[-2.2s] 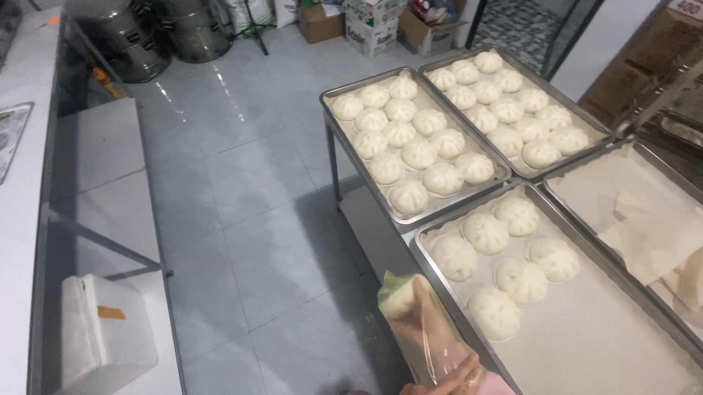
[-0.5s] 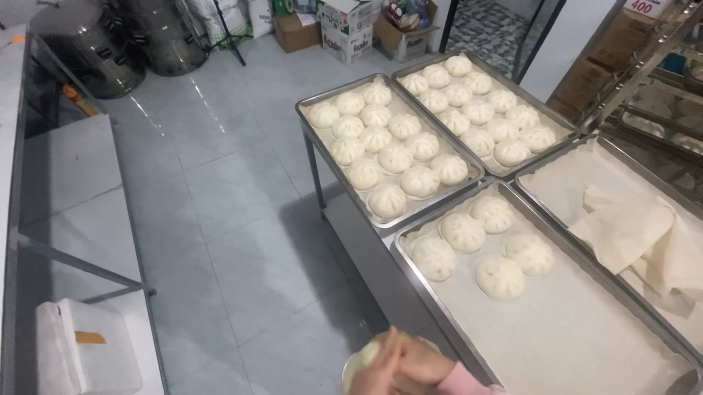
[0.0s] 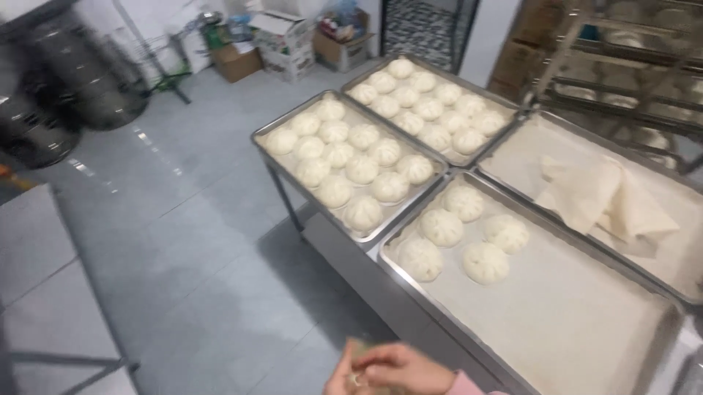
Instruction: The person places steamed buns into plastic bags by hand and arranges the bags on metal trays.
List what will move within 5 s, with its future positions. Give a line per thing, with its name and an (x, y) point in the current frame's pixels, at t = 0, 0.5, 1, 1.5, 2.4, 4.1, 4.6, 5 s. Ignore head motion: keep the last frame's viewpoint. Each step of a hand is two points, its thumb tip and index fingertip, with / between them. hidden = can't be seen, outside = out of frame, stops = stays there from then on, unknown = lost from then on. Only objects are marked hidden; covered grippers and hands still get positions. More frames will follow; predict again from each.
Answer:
yellow plastic bag: (360, 368) (410, 308) (541, 252) (500, 254) (498, 256) hidden hidden (512, 251)
white steamed bun: (485, 262) (485, 250) (579, 261) (523, 254) (499, 248) hidden hidden hidden
white steamed bun: (464, 202) (464, 202) (464, 202) (464, 202) (464, 202) (459, 205) (479, 226) (562, 225)
right hand: (368, 375)/(353, 363) (460, 262)/(486, 241) (593, 267)/(578, 255) (509, 276)/(499, 255) (487, 251)/(509, 230) (479, 200)/(453, 182) (476, 226)/(484, 196) (604, 201)/(573, 165)

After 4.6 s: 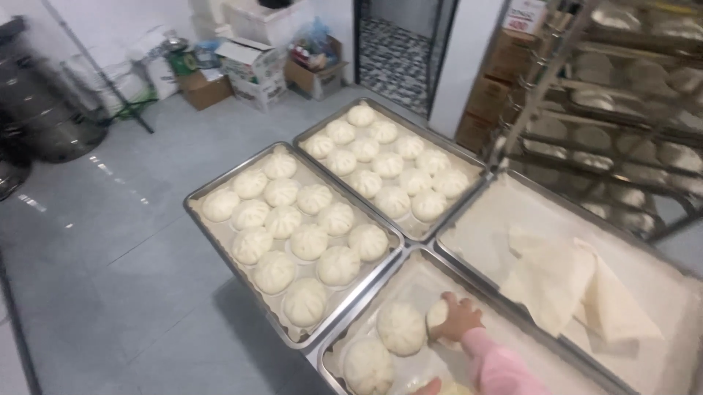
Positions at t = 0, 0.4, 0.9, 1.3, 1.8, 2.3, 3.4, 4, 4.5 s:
white steamed bun: (442, 319) outside outside outside outside outside outside outside hidden
right hand: (431, 340)/(442, 295) outside/(527, 386) outside/(448, 383) outside outside outside outside outside outside

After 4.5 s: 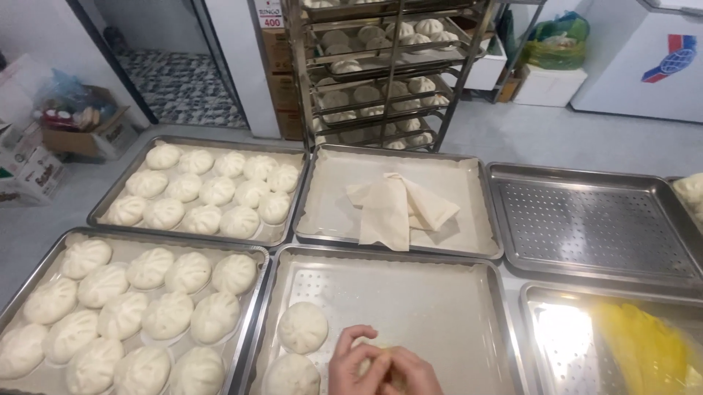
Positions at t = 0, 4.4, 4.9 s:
yellow plastic bag: (387, 368) outside outside
right hand: (374, 376)/(369, 365) outside outside

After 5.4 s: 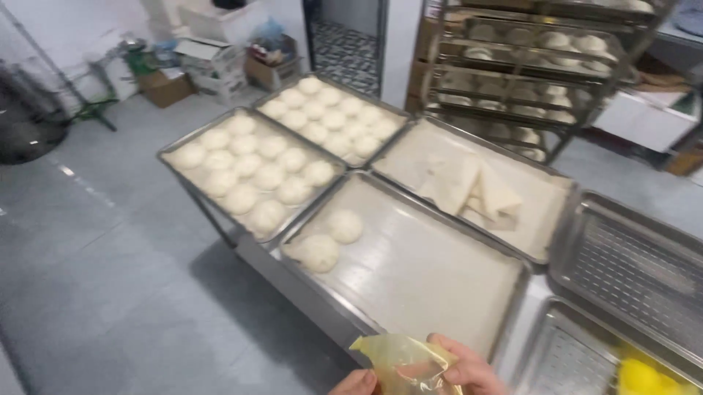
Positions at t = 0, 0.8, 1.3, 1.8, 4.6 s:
yellow plastic bag: (406, 364) (285, 279) (259, 232) (227, 230) (193, 205)
white steamed bun: (319, 252) (319, 252) (317, 251) (316, 250) (223, 234)
left hand: (378, 368)/(393, 369) (262, 280)/(260, 287) (260, 240)/(260, 236) (190, 240)/(204, 223) (182, 199)/(182, 192)
right hand: (449, 373)/(443, 365) (313, 269)/(314, 248) (287, 222)/(274, 198) (294, 234)/(303, 224) (208, 220)/(216, 214)

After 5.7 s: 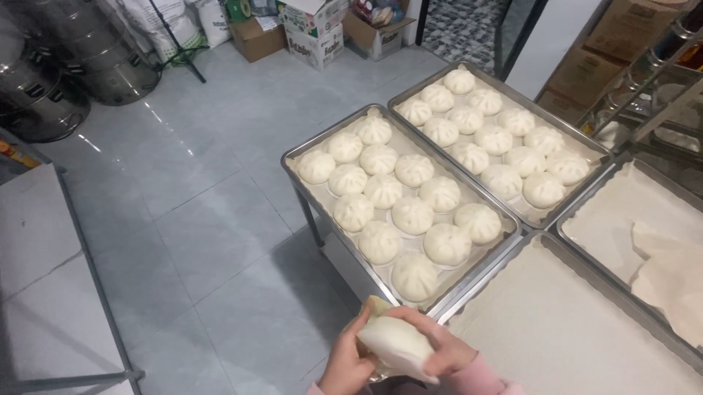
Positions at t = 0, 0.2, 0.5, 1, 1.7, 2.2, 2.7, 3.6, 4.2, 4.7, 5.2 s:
yellow plastic bag: (379, 335) (369, 347) (363, 344) (349, 342) (327, 335) (350, 347) (410, 288) (415, 258) (417, 244) (420, 240) (409, 257)
white steamed bun: (398, 346) (388, 354) (356, 343) (336, 354) (326, 332) hidden hidden hidden hidden hidden hidden
white steamed bun: (414, 275) (414, 275) (414, 275) (416, 277) (388, 329) (397, 320) (406, 312) (407, 284) (407, 270) (416, 264) hidden
white steamed bun: (447, 244) (447, 244) (447, 244) (447, 244) (447, 244) (447, 244) (447, 244) (443, 240) (449, 226) (485, 208) (422, 233)
left hand: (377, 354)/(371, 302) (373, 372)/(386, 324) (397, 373)/(401, 335) (338, 363)/(321, 322) (331, 355)/(329, 297) (362, 367)/(374, 323) (412, 302)/(406, 246) unknown
right hand: (414, 357)/(389, 316) (389, 379)/(373, 342) (370, 394)/(366, 385) (403, 281)/(413, 257) (410, 364)/(369, 290) (364, 360)/(370, 342) (451, 262)/(456, 249) (441, 246)/(455, 231) (456, 239)/(454, 215) (495, 223)/(500, 197) (425, 248)/(413, 224)

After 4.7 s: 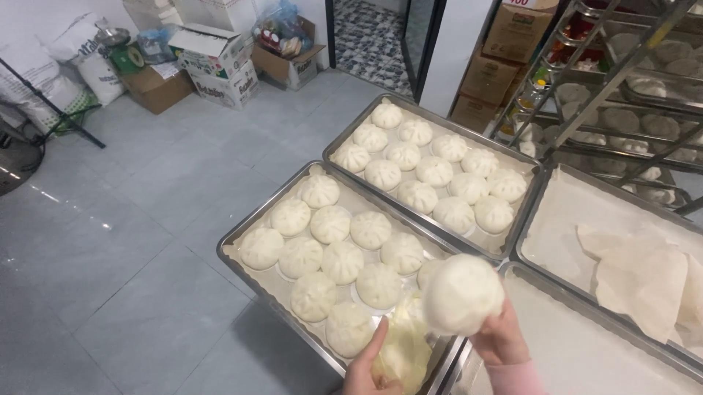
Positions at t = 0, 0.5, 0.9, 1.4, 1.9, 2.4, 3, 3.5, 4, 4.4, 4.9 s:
yellow plastic bag: (403, 349) (397, 377) (404, 360) (390, 327) (401, 342) (412, 353) (398, 355) (414, 355) (430, 354) (439, 350) (451, 344)
white steamed bun: (462, 294) (406, 356) (399, 340) (389, 312) (399, 329) (415, 362) hidden hidden hidden hidden hidden
white steamed bun: (432, 274) (432, 274) (432, 274) (432, 274) (432, 274) (439, 276) (461, 360) (406, 345) (409, 355) hidden hidden
left hand: (391, 382)/(384, 319) (404, 379)/(385, 323) (393, 361)/(388, 305) (366, 279)/(357, 260) (376, 324)/(380, 288) (403, 352)/(396, 329) (405, 372)/(397, 316) unknown
right hand: (481, 321)/(471, 271) (417, 381)/(393, 342) (399, 352)/(396, 321) (427, 276)/(431, 278) (450, 291)/(448, 287) (424, 284)/(447, 263) outside/(443, 332) (402, 361)/(393, 343) (471, 358)/(490, 370) (417, 356)/(423, 334) (432, 325)/(439, 322)

